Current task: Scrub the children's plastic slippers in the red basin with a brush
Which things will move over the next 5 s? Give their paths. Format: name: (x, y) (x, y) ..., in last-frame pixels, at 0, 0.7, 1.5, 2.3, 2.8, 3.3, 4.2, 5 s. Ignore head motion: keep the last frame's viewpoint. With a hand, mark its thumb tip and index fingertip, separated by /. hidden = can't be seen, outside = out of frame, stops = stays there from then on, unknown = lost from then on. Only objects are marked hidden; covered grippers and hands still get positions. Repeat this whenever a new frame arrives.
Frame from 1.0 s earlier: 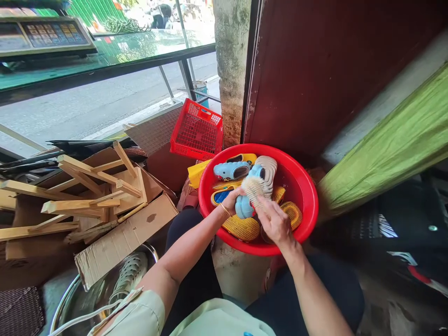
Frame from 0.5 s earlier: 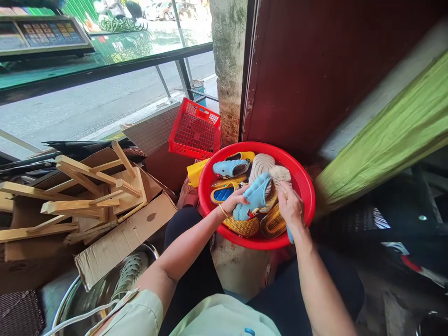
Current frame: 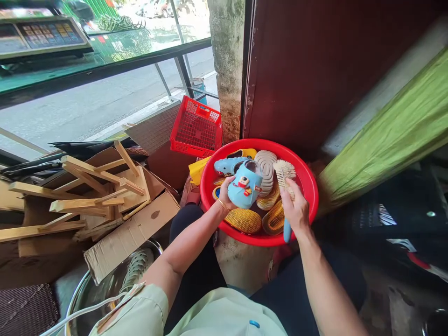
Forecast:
scrub brush with blue handle: (286, 189) (255, 193) (305, 190) (302, 199) (299, 198) (303, 194) (255, 212) (289, 212)
light blue child's slipper: (244, 187) (241, 178) (235, 164) (231, 172) stops
beige plastic clog: (265, 171) (265, 171) (265, 171) (273, 166) (277, 164) (288, 172) hidden (260, 205)
left hand: (237, 177)/(252, 176) (234, 171)/(247, 173) (241, 175)/(237, 162) (269, 191)/(257, 179) (263, 178)/(252, 168) (254, 174)/(256, 173) unknown
right hand: (280, 193)/(282, 180) (256, 205)/(251, 193) (301, 191)/(306, 179) (294, 194)/(297, 184) (291, 197)/(292, 184) (295, 193)/(304, 179) (256, 209)/(252, 195) (282, 200)/(286, 189)

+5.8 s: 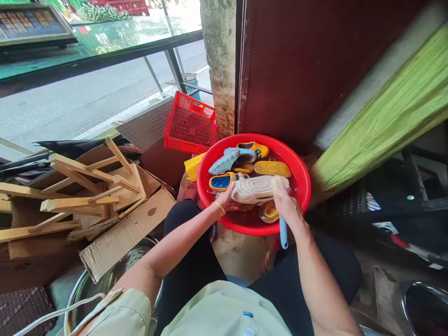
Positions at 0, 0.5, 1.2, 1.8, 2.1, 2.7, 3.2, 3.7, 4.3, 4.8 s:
scrub brush with blue handle: (281, 202) (288, 194) (275, 195) (274, 200) (289, 189) (278, 190) (272, 186) (275, 196) (272, 218) (265, 207)
beige plastic clog: (258, 189) (254, 181) (251, 187) (251, 194) (257, 190) (253, 177) (247, 186) (249, 189) (243, 191) (245, 190)
left hand: (238, 186)/(239, 194) (240, 191)/(237, 178) (241, 204)/(240, 198) (254, 198)/(252, 198) (246, 194)/(247, 192) (252, 198)/(255, 192) (251, 199)/(254, 194) (248, 200)/(252, 191) (244, 199)/(249, 192) (249, 184)/(248, 193)
right hand: (275, 196)/(279, 184) (285, 187)/(288, 176) (274, 188)/(277, 180) (268, 194)/(268, 185) (288, 183)/(292, 176) (279, 183)/(283, 176) (270, 185)/(275, 173) (271, 187)/(274, 179) (264, 208)/(260, 199) (260, 198)/(257, 188)

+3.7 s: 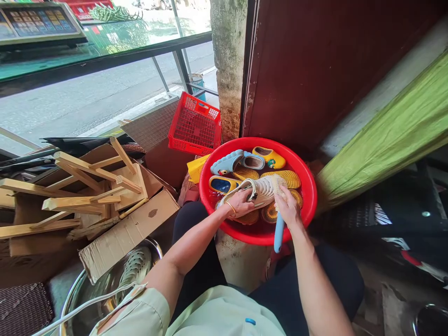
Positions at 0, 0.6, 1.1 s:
scrub brush with blue handle: (280, 203) (276, 227) (269, 215)
left hand: (252, 206)/(256, 197) (247, 205)/(252, 197) (253, 190)/(252, 199)
right hand: (276, 194)/(279, 186) (269, 216)/(264, 206) (264, 205)/(262, 194)

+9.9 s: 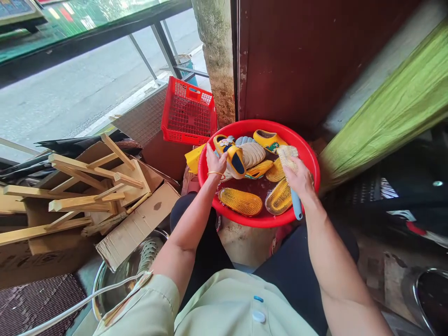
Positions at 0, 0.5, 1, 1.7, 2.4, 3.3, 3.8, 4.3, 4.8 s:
scrub brush with blue handle: (291, 172) (288, 176) (292, 174) (270, 164) (281, 162) (255, 189) (265, 196) (282, 184) (312, 191)
yellow slipper with green dinosaur: (240, 201) (249, 202) (255, 178) (253, 174) (257, 168) (240, 163) (240, 158) (239, 154) (239, 149)
left hand: (231, 152)/(220, 142) (246, 211)/(252, 193) (255, 191)/(256, 170) (256, 180)/(257, 160) (262, 185)/(250, 160) (229, 153)/(243, 157) unknown
right hand: (284, 166)/(288, 158) (280, 169)/(283, 161) (283, 169)/(287, 160) (273, 171)/(269, 160) (277, 173)/(275, 160) (254, 192)/(248, 180) (254, 180)/(250, 172) (277, 182)/(273, 172) (302, 180)/(304, 173)

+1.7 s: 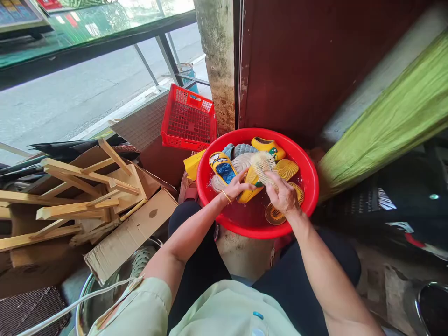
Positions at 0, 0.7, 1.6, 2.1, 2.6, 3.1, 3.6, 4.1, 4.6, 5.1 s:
scrub brush with blue handle: (267, 175) (278, 174) (253, 200) (263, 207) (279, 195) (308, 202) (306, 208) (307, 202) (245, 193) (270, 177)
yellow slipper with green dinosaur: (251, 185) (254, 179) (237, 173) (237, 169) (237, 165) (237, 160) (249, 185) stops
yellow cartoon slipper with blue insole: (281, 207) (281, 207) (281, 207) (281, 207) (281, 207) (281, 207) (282, 205) (277, 202) (247, 179) (242, 183)
left hand: (253, 191)/(254, 171) (260, 197)/(247, 171) (227, 164)/(240, 167) unknown
right hand: (271, 183)/(266, 171) (274, 185)/(272, 172) (252, 204)/(245, 192) (251, 191)/(248, 183) (274, 193)/(270, 183) (298, 192)/(300, 184) (294, 195)/(295, 189) (297, 192)/(298, 182) (250, 200)/(245, 187) (262, 181)/(262, 169)

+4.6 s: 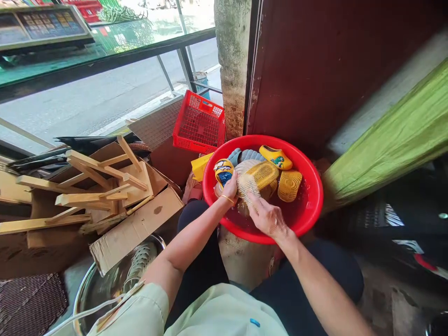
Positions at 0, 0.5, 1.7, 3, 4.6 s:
scrub brush with blue handle: (252, 194) (277, 182) (287, 208) (284, 182) (306, 184)
yellow cartoon slipper with blue insole: (258, 178) (252, 187) (255, 200) (253, 177) (236, 165)
yellow slipper with ridged sole: (267, 191) (267, 191) (267, 191) (267, 191) (281, 209)
left hand: (240, 169)/(246, 177) (250, 188)/(247, 175) (260, 192)/(259, 200) (242, 172)/(249, 175) (285, 209)/(276, 189)
right hand: (256, 202)/(252, 189) (269, 185)/(270, 173) (278, 197)/(276, 192) (282, 191)/(279, 180) (299, 190)/(300, 178)

